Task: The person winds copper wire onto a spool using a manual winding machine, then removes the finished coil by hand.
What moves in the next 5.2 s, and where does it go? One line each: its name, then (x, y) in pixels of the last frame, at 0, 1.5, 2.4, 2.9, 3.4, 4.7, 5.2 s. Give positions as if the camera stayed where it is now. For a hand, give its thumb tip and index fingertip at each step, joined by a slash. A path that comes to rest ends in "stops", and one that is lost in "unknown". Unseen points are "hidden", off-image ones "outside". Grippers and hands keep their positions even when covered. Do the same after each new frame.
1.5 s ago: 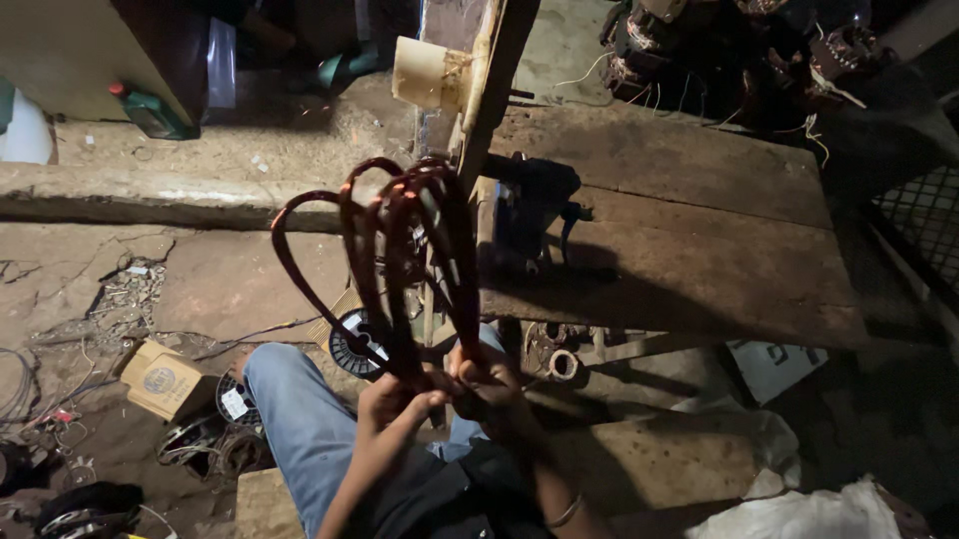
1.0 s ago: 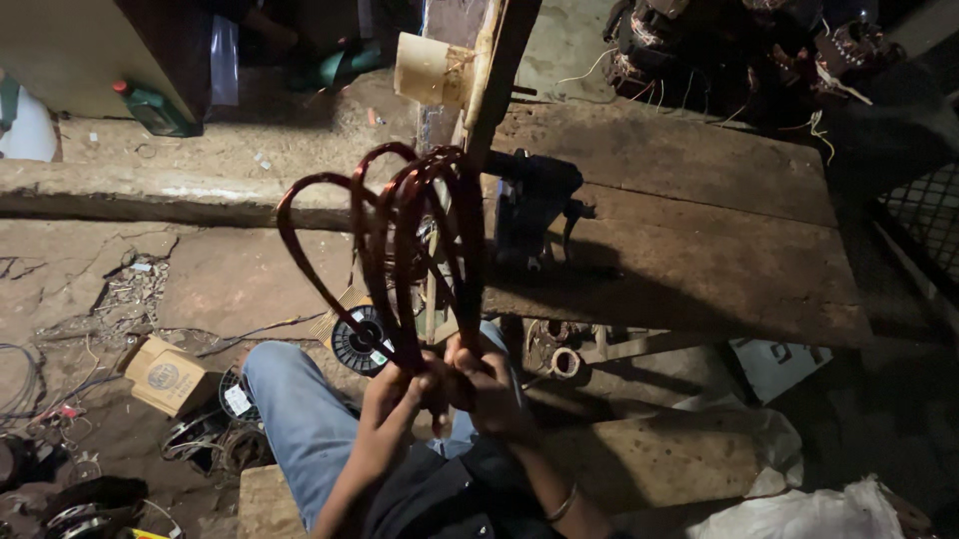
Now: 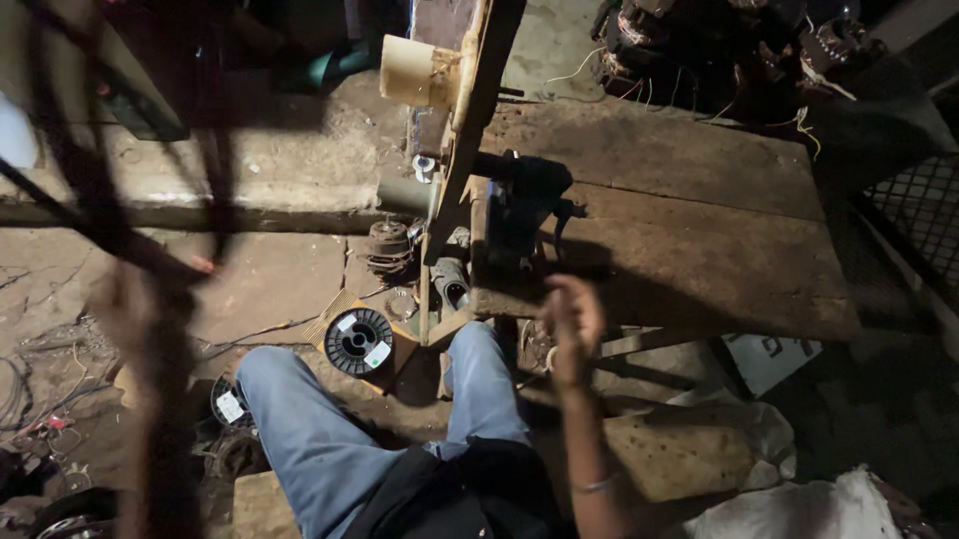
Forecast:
bundle of copper wire coils: (127, 150) (36, 297) hidden hidden hidden hidden hidden
wooden winding arm with two cylindrical formers: (465, 135) (465, 135) (465, 135) (465, 135) (476, 117) (470, 166) (471, 156)
left hand: (137, 250)/(172, 268) (49, 370)/(68, 368) (29, 336)/(37, 331) (101, 278)/(95, 263) (302, 165)/(290, 131) (388, 217)/(360, 200) (394, 212)/(398, 224)
right hand: (554, 301)/(553, 285) (549, 266)/(567, 264) (546, 269)/(558, 264) (550, 275)/(560, 270) (550, 275)/(559, 270) (561, 262)/(568, 238) (553, 261)/(559, 238)

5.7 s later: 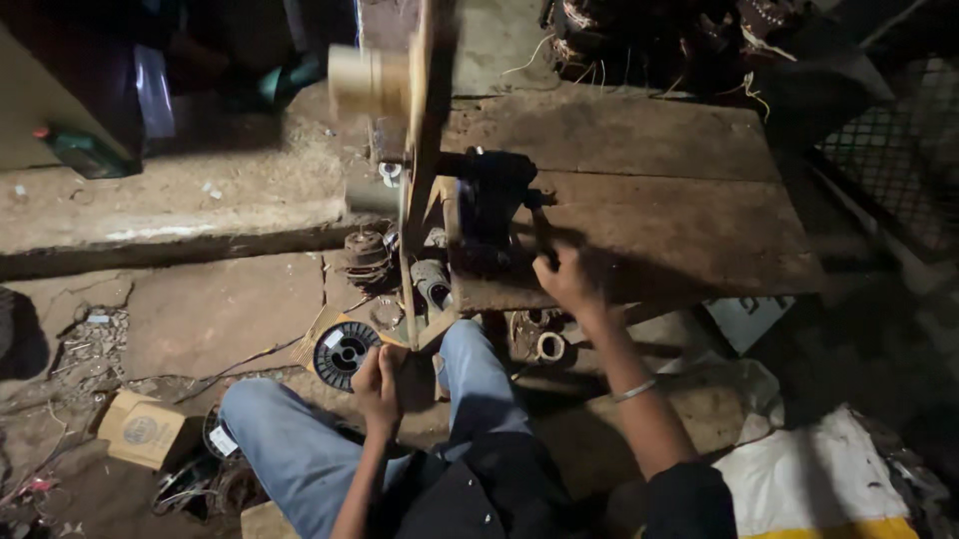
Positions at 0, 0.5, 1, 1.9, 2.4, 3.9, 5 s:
wooden winding arm with two cylindrical formers: (426, 142) (431, 145) (427, 128) (429, 142) (425, 190) (418, 155) (432, 151)
blue winding machine crank handle: (541, 232) (568, 197) (560, 160) (538, 221) (551, 244) (539, 245) (547, 204)
right hand: (537, 247)/(544, 218) (555, 216)/(553, 201) (589, 84)/(587, 101) (528, 229)/(535, 225) (544, 260)/(570, 249) (535, 278)/(561, 271) (529, 206)/(537, 193)

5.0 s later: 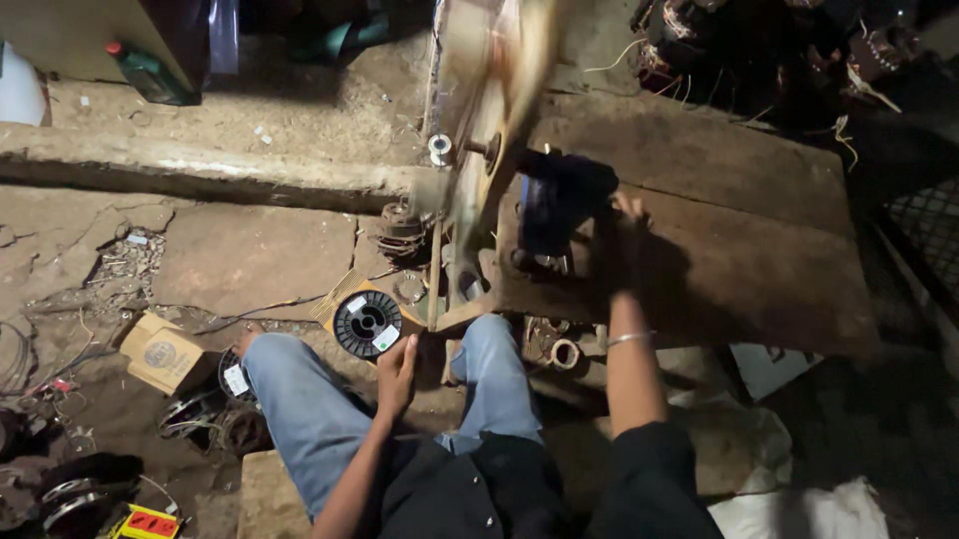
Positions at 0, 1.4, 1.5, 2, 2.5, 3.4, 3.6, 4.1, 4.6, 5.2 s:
wooden winding arm with two cylindrical formers: (501, 138) (499, 153) (510, 171) (504, 163) (511, 137) (495, 167) (492, 148) (523, 159) (508, 161) (504, 138)
blue winding machine crank handle: (608, 214) (616, 188) (616, 207) (611, 263) (649, 182) (599, 259) (619, 256) (634, 176) (602, 237) (631, 230)
right hand: (589, 213)/(599, 200) (611, 172)/(621, 168) (597, 216)/(609, 199) (615, 294)/(625, 294) (674, 150)/(672, 158) (583, 298)/(608, 293) (613, 279)/(637, 281) (651, 133)/(663, 139) (593, 252)/(594, 251) (648, 224)/(664, 249)

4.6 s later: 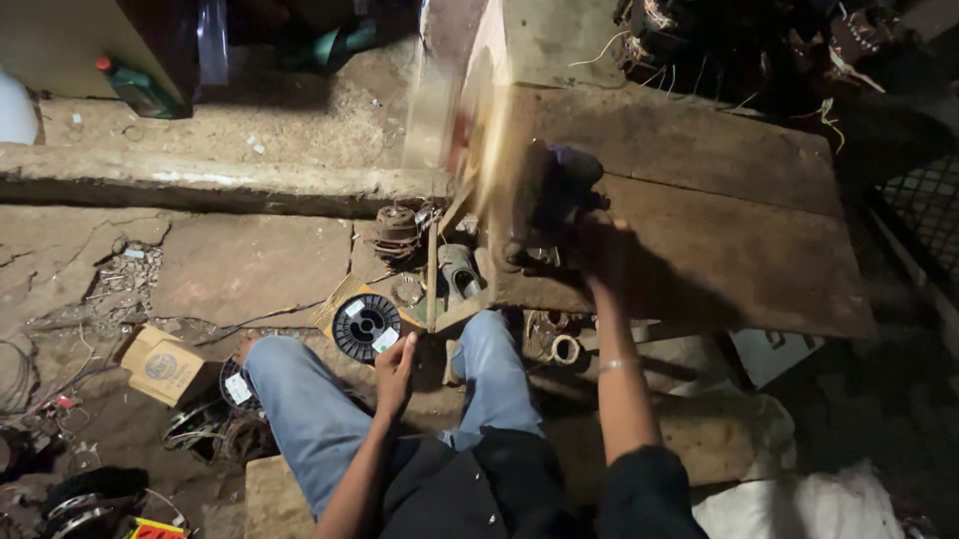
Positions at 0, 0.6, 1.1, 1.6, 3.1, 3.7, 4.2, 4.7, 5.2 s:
wooden winding arm with two cylindrical formers: (494, 153) (486, 124) (507, 162) (488, 131) (489, 152) (494, 165) (495, 139) (482, 130) (508, 134)
blue winding machine crank handle: (590, 222) (613, 206) (612, 169) (583, 231) (591, 237) (629, 164) (601, 207) (606, 234) (621, 163)
right hand: (582, 237)/(584, 236) (629, 199)/(646, 222) (611, 120)/(623, 132) (567, 263)/(589, 266) (574, 280)/(598, 264) (655, 125)/(658, 133) (576, 224)/(588, 229) (607, 253)/(625, 256) (634, 122)/(646, 131)

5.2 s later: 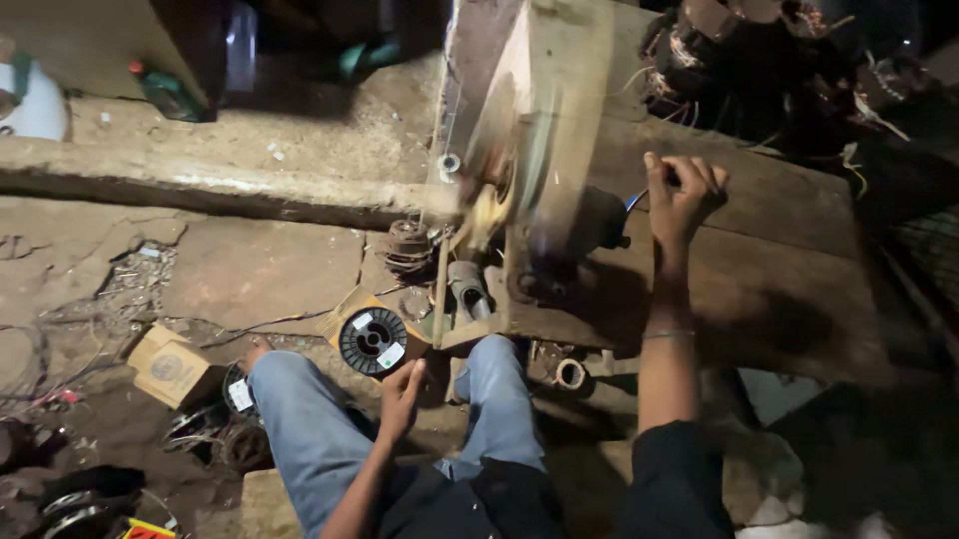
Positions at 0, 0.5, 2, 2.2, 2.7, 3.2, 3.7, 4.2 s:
wooden winding arm with two cylindrical formers: (521, 165) (498, 184) (522, 185) (511, 190) (519, 159) (503, 195) (512, 180) (518, 162)
blue winding machine crank handle: (635, 201) (590, 256) (599, 272) (612, 281) (633, 203) (594, 257) (629, 256) (625, 207)
left hand: (420, 365)/(424, 383) (417, 367)/(422, 384) (419, 369)/(422, 388) (418, 368)/(424, 387) (419, 364)/(424, 383) (419, 366)/(422, 385) (415, 366)/(423, 385) (421, 338)/(418, 360)
right hand: (651, 161)/(662, 170) (585, 276)/(593, 275) (592, 320)/(601, 300) (606, 306)/(632, 310) (651, 159)/(657, 168) (580, 272)/(592, 267) (650, 262)/(666, 262) (628, 162)/(635, 166)

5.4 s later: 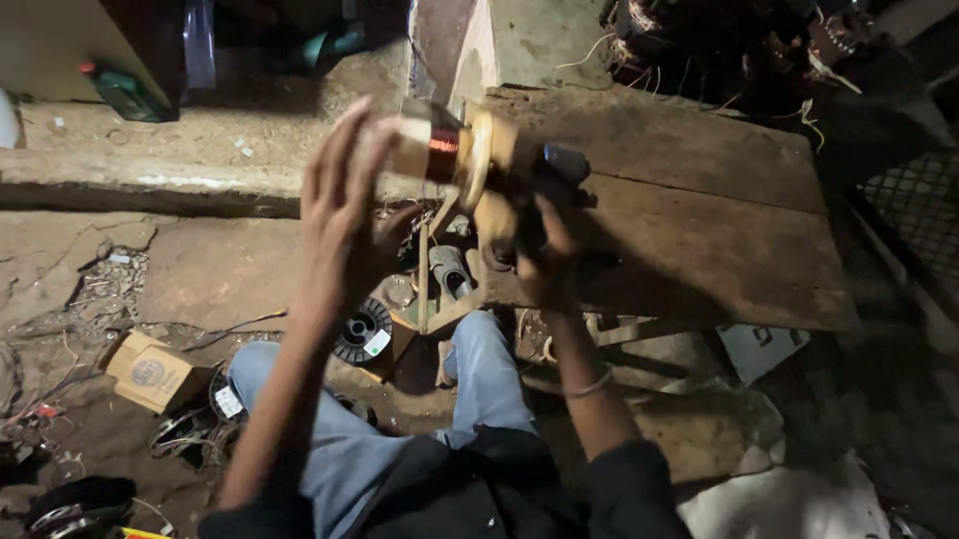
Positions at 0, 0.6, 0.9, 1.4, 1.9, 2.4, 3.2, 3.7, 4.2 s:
wooden winding arm with two cylindrical formers: (487, 162) (504, 138) (476, 164) (475, 173) (474, 181) (473, 188) (482, 170) stops
left hand: (420, 213)/(383, 131) (473, 147)/(473, 124) (451, 132)/(465, 83) (426, 139)/(426, 116) (411, 150)/(423, 107) (418, 145)/(413, 100) (438, 166)/(438, 121) (455, 157)/(460, 205) (440, 263)/(443, 254)
right hand: (516, 211)/(519, 195) (497, 109)/(495, 66) (475, 115)/(463, 67) (427, 99)/(414, 86) (454, 125)/(454, 131) (461, 127)/(460, 132) (520, 253)/(550, 257) (486, 394)/(494, 389) (562, 213)/(581, 189)

